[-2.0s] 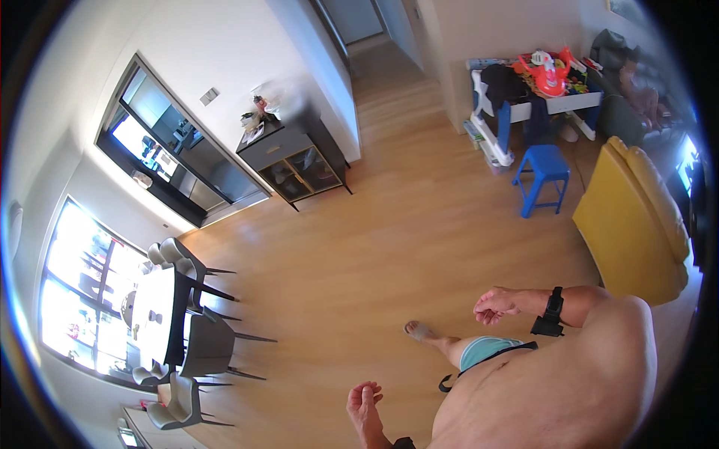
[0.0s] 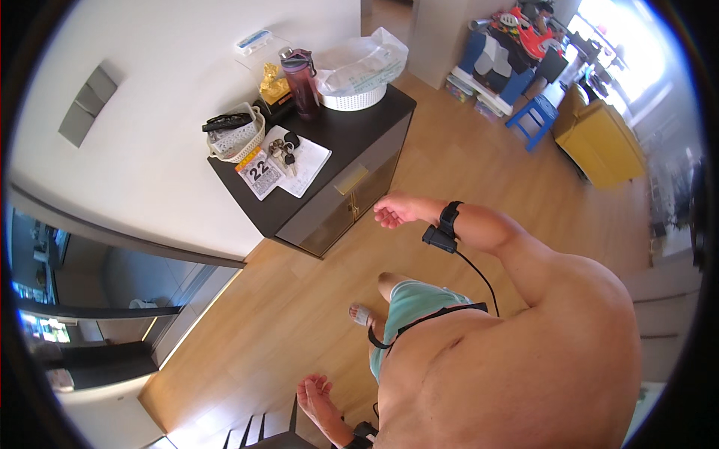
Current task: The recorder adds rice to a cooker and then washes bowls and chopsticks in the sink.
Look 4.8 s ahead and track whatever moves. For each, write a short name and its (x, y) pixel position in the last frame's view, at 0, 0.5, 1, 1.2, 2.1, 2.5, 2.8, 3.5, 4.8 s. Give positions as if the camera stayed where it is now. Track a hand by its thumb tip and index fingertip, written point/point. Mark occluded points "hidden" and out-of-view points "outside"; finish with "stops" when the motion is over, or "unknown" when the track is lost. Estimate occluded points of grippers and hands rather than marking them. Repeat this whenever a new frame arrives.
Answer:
left hand: (307, 380)/(310, 379) (291, 371)/(293, 370) (256, 377)/(258, 374) (220, 387)/(222, 383) (98, 277)/(101, 275) (82, 235)/(86, 234) (72, 231)/(75, 231) (67, 253)/(69, 253) (68, 221)/(72, 224)
right hand: (375, 207)/(377, 214) (334, 231)/(337, 238) (255, 297)/(262, 301) (219, 300)/(225, 304) (144, 278)/(150, 281) (112, 252)/(115, 254) (93, 232)/(96, 234) (71, 208)/(75, 212) (110, 132)/(117, 120)

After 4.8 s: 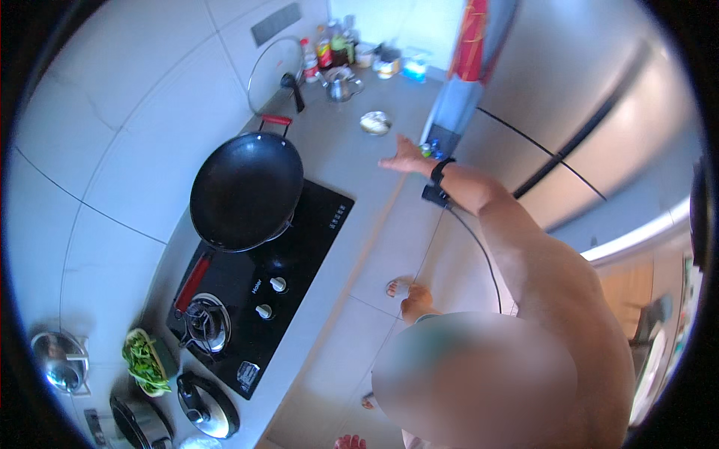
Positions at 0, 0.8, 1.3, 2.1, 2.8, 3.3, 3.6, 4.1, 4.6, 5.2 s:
small steel bowl: (375, 122) (378, 166) outside hidden hidden hidden hidden hidden hidden hidden
left hand: (342, 446)/(341, 439) (368, 419)/(372, 414) outside unknown
right hand: (379, 168)/(390, 139) (389, 177)/(374, 153) outside unknown

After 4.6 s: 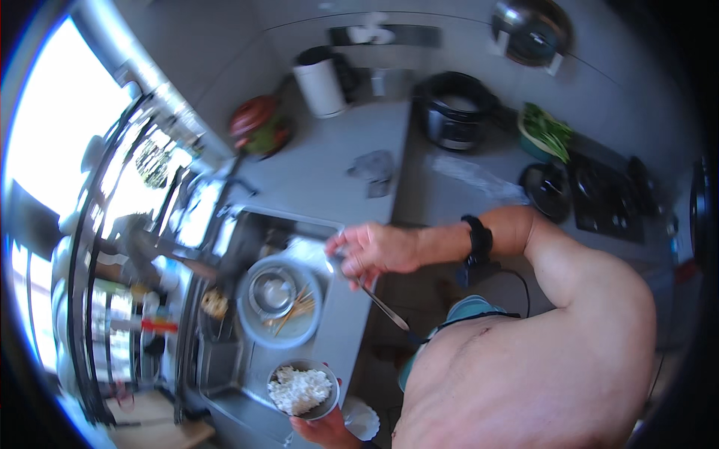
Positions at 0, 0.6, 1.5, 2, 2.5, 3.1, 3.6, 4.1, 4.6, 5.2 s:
small steel bowl: hidden (427, 140) (462, 88) (452, 88) (440, 83) (437, 95) (405, 115) (412, 121) (419, 128) (468, 128)
metal spoon: (368, 292) (504, 173) (479, 83) (482, 96) (490, 82) (484, 78) (487, 99) (472, 97) (472, 93) (486, 115)
right hand: (346, 273)/(328, 259) (504, 196)/(491, 210) (484, 100)/(485, 102) (490, 110)/(486, 112) (502, 95)/(497, 96) (499, 93)/(493, 95) (494, 106)/(495, 106) (484, 105)/(483, 106) (487, 106)/(481, 105) (496, 138)/(490, 131)

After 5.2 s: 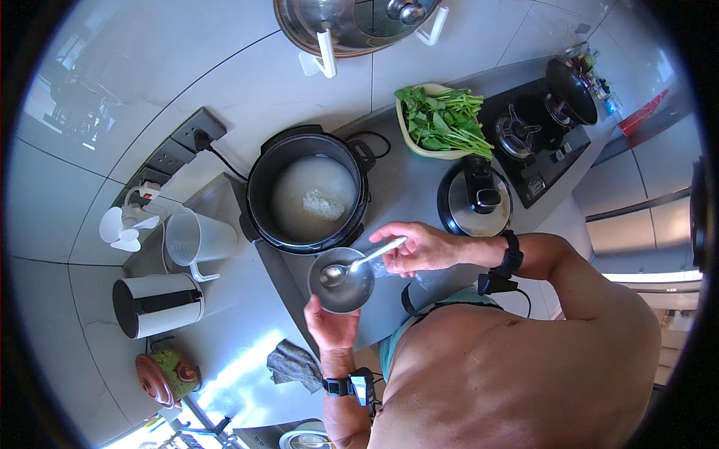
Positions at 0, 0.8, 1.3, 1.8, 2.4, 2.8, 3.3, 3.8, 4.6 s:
small steel bowl: (340, 281) (369, 262) (358, 283) (261, 315) (231, 322) stops
metal spoon: (357, 263) (384, 245) (373, 266) (270, 296) (235, 309) stops
pressure cooker lid: (475, 199) (475, 199) (475, 199) (475, 199) (475, 199) (475, 199) (479, 205) (435, 190) (299, 187)
left hand: (310, 297)/(329, 270) (266, 287)/(251, 268) (259, 295)/(251, 277) (277, 448)/outside (292, 435)/(288, 433) (296, 357)/(274, 350) (258, 343)/(233, 345) (262, 344)/(241, 341) (267, 345)/(249, 336)
right hand: (390, 271)/(370, 245) (396, 256)/(396, 260) (387, 274)/(388, 277) (287, 300)/(289, 300) (258, 324)/(269, 320) (439, 241)/(437, 231) (489, 213)/(487, 192) (446, 174)/(445, 150) (290, 188)/(290, 164)

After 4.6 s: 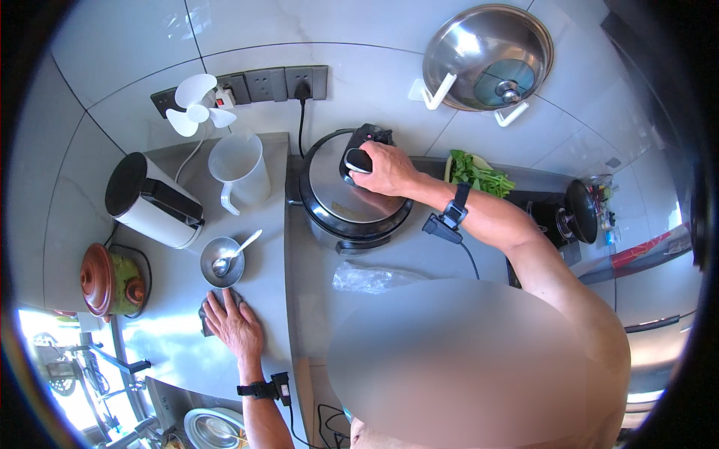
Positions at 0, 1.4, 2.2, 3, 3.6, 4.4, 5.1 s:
clear plastic bag: (376, 277) (376, 277) (376, 277) (376, 277) (376, 277) (398, 335) (351, 422)
left hand: (240, 307)/(225, 290) (273, 363)/(238, 354) (259, 350)/(232, 347) (264, 346)/(233, 341) (258, 348)/(230, 344) (337, 378)/(336, 359) (312, 437)/(300, 420)
right hand: (355, 173)/(362, 155) (365, 134)/(359, 121) (391, 248)/(385, 204) (386, 239)/(387, 198) (413, 302)/(420, 266) (440, 337)/(427, 341) (405, 421)/(381, 407)

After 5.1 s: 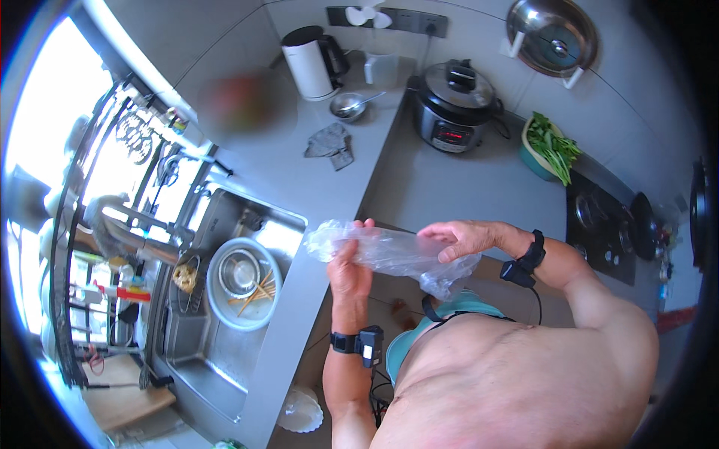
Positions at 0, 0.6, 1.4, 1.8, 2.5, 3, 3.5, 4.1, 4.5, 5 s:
clear plastic bag: (391, 251) (361, 247) (354, 312) (321, 366) (307, 411) outside outside hidden hidden hidden
left hand: (351, 236)/(350, 220) (310, 284)/(278, 280) (360, 317)/(345, 303) (318, 357)/(310, 352) (327, 410)/(295, 408) outside outside outside outside outside
right hand: (442, 265)/(424, 251) (391, 223)/(384, 225) (354, 306)/(341, 306) (356, 362)/(349, 351) (309, 407)/(305, 405) (328, 395)/(332, 394) (317, 391)/(323, 389) (333, 422)/(338, 418) (308, 393)/(315, 388) (251, 274)/(260, 272)

